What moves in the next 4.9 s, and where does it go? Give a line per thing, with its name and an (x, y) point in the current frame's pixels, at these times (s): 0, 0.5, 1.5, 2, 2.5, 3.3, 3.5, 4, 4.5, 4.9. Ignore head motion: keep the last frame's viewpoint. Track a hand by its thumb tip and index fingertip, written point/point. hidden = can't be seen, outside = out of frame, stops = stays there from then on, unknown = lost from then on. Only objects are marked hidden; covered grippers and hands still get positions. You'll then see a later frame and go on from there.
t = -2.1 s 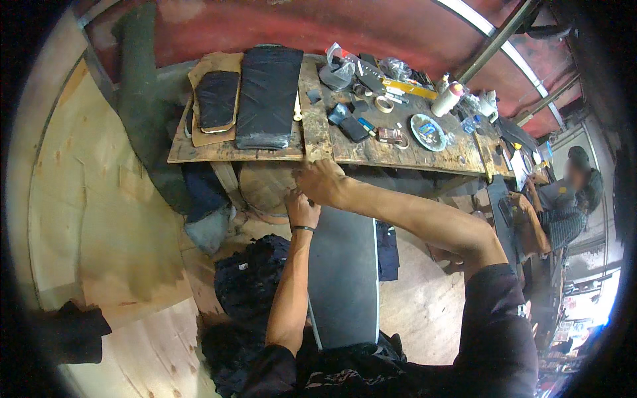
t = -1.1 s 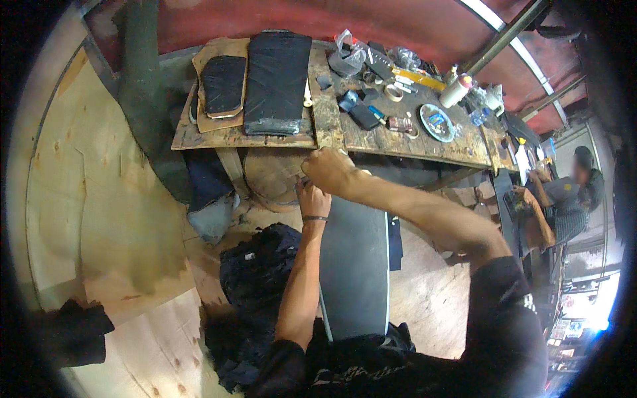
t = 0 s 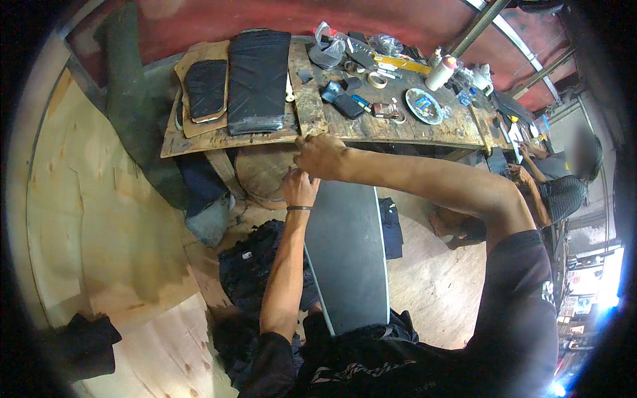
black and blue sanding block: (348, 106) (348, 106) (348, 106) (348, 106) (348, 106) (348, 106) (348, 106) (345, 103) (413, 240) (396, 196)
left hand: (315, 171)/(307, 168) (310, 170)/(306, 169) (315, 171)/(309, 170) (318, 174)/(314, 170) (322, 181)/(294, 167) (333, 194)/(310, 176) (331, 193)/(310, 175) (332, 190)/(312, 172) (273, 266)/(269, 268) (280, 293)/(273, 284)
right hand: (311, 169)/(308, 161) (303, 170)/(304, 167) (310, 167)/(308, 164) (323, 169)/(318, 165) (322, 166)/(320, 161) (385, 109)/(386, 103) (388, 102)/(385, 96) (334, 115)/(349, 92) (418, 226)/(414, 226) (392, 199)/(395, 188)

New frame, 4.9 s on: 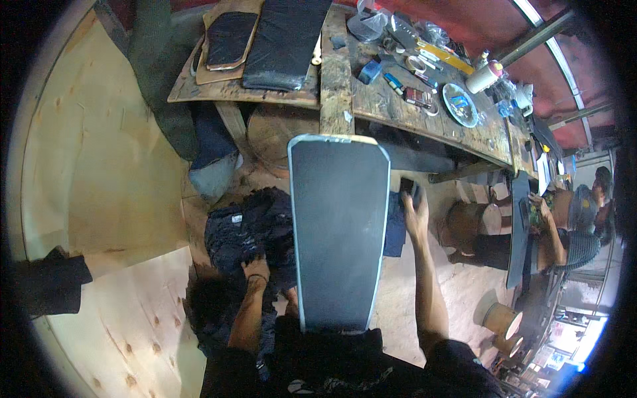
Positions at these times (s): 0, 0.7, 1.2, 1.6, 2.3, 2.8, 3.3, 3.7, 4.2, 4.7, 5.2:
black and blue sanding block: (410, 192) (369, 51) (456, 159) (372, 350) (384, 294) (380, 279) (389, 279) (396, 279) (390, 279) (354, 288) (334, 272)
dark denim shorts with DIOR print: hidden hidden hidden (320, 343) (329, 311) (319, 301) (329, 287) (330, 245) (332, 255) (332, 251) (330, 242)
left hand: (265, 265)/(260, 255) (272, 279)/(260, 271) (260, 265)/(254, 252) (315, 357)/(313, 352) (306, 288)/(287, 284) (288, 246)/(272, 245) (343, 271)/(325, 236) (361, 231)/(361, 201) (357, 228)/(347, 216) (356, 225)/(359, 180) (362, 223)/(357, 179)
right hand: (404, 194)/(410, 183) (361, 57)/(368, 50) (462, 146)/(460, 137) (368, 347)/(370, 340) (369, 300)/(374, 290) (365, 277)/(374, 267) (373, 259)/(380, 262) (370, 255)/(381, 255) (366, 260)/(375, 253) (344, 288)/(362, 265) (331, 279)/(328, 253)

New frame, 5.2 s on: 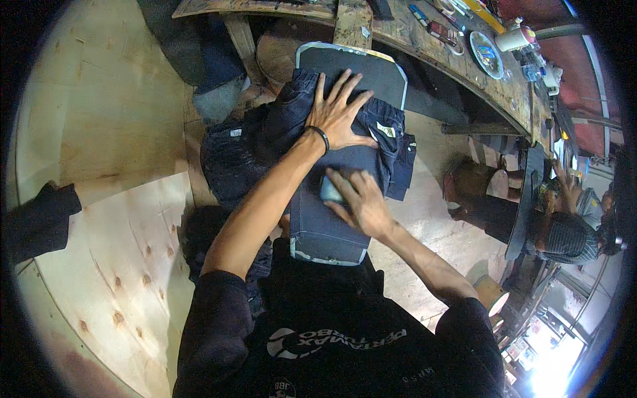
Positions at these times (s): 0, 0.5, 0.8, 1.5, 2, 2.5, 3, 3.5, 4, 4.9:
black and blue sanding block: (334, 189) (326, 208) (342, 195) (336, 205) (342, 197) (378, 129) (284, 157) (400, 82) (373, 143) (349, 212)
dark denim shorts with DIOR print: (333, 159) (333, 160) (334, 161) (339, 164) (338, 160) (330, 172) (340, 211) (343, 151) stops
left hand: (370, 143)/(370, 94) (371, 145)/(365, 101) (372, 146)/(368, 108) (369, 147)/(357, 113) (364, 144)/(353, 115) (327, 146)/(296, 123) (288, 211)/(266, 184) (367, 111)/(335, 58) (373, 118)/(350, 56) (381, 117)/(362, 58)
right hand: (330, 200)/(330, 168) (317, 226)/(333, 193) (335, 218)/(341, 186) (334, 218)/(332, 188) (331, 214)/(336, 180) (369, 147)/(389, 125) (277, 182)/(305, 149) (394, 82)/(412, 75) (371, 171)/(379, 143) (346, 228)/(343, 199)

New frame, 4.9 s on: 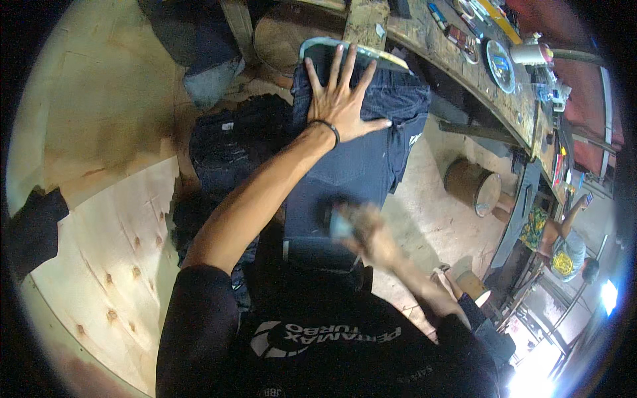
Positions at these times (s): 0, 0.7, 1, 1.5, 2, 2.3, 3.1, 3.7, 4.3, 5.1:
black and blue sanding block: (343, 222) (315, 227) (335, 192) (398, 113) (387, 154) (374, 188) (400, 153) (305, 205) (309, 235) (338, 234)
dark denim shorts with DIOR print: (343, 159) (349, 156) (348, 155) (341, 163) (336, 181) (331, 201) (323, 169) (325, 164) (326, 159) (328, 167)
left hand: (386, 126)/(373, 60) (389, 127)/(386, 68) (388, 127)/(384, 64) (318, 119)/(285, 95) (299, 194)/(285, 177) (299, 214)/(284, 198) (361, 179)/(380, 134) unknown
right hand: (340, 237)/(339, 208) (317, 230)/(310, 203) (333, 202)/(325, 167) (390, 119)/(416, 107) (368, 165)/(400, 149) (356, 197)/(393, 178) (382, 162)/(413, 153) (304, 219)/(315, 189) (313, 242)/(318, 215) (337, 246)/(345, 219)

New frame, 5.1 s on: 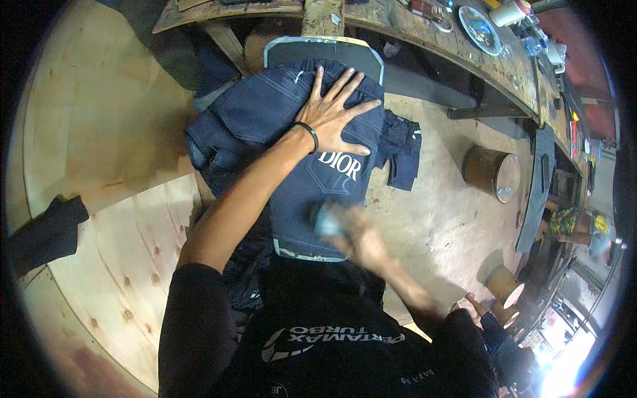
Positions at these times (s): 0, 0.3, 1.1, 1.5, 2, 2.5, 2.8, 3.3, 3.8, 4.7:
black and blue sanding block: (328, 221) (302, 186) (364, 186) (324, 207) (348, 196) (361, 103) (368, 83) (370, 81) (306, 175) (337, 164)
dark denim shorts with DIOR print: (309, 154) (306, 153) (303, 162) (314, 215) (314, 214) (315, 157) (319, 149) (319, 150) (322, 146) (328, 145)
left hand: (364, 153)/(380, 101) (365, 158)/(382, 104) (346, 121)/(330, 69) (288, 232)/(282, 216) (293, 188)/(275, 174) (290, 104)/(275, 86) (334, 136)/(308, 108) (322, 130)/(315, 103) (343, 134)/(319, 60) (346, 116)/(307, 53)
right hand: (329, 234)/(333, 205) (294, 230)/(300, 203) (350, 190)/(371, 161) (305, 216)/(323, 186) (320, 205)/(348, 183) (340, 101)/(372, 76) (356, 92)/(384, 74) (363, 89)/(388, 76) (307, 205)/(300, 170) (330, 209)/(332, 180)

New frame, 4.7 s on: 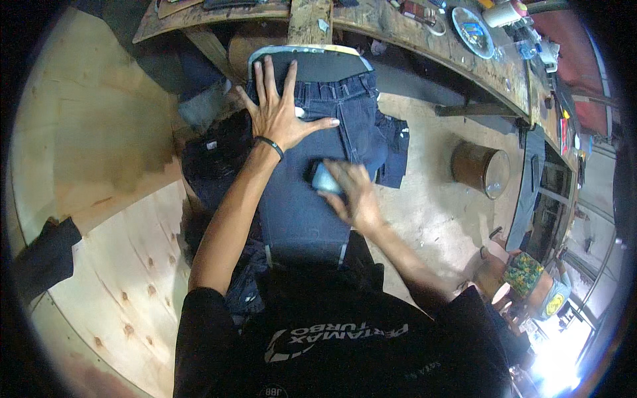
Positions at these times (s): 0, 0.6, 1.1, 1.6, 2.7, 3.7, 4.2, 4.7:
black and blue sanding block: (326, 177) (355, 195) (346, 245) (411, 238) (320, 298) (373, 201) (375, 198) (369, 174)
dark denim shorts with DIOR print: (317, 159) (315, 162) (307, 242) (403, 217) (397, 151) stops
dark denim shorts: hidden hidden hidden hidden (286, 277) (304, 194) (306, 157) (306, 147)
left hand: (335, 128)/(293, 63) (299, 107)/(265, 63) (284, 257)/(276, 237) (368, 277)/(358, 244) (296, 297)/(293, 290) (325, 186)/(311, 137) (349, 148)/(335, 116) (346, 139)/(348, 111)
right hand: (321, 222)/(322, 194) (359, 203)/(362, 177) (339, 232)/(339, 225) (427, 225)/(418, 225) (322, 296)/(322, 277) (356, 170)/(366, 183) (348, 174)/(364, 181) (353, 143)/(365, 148)

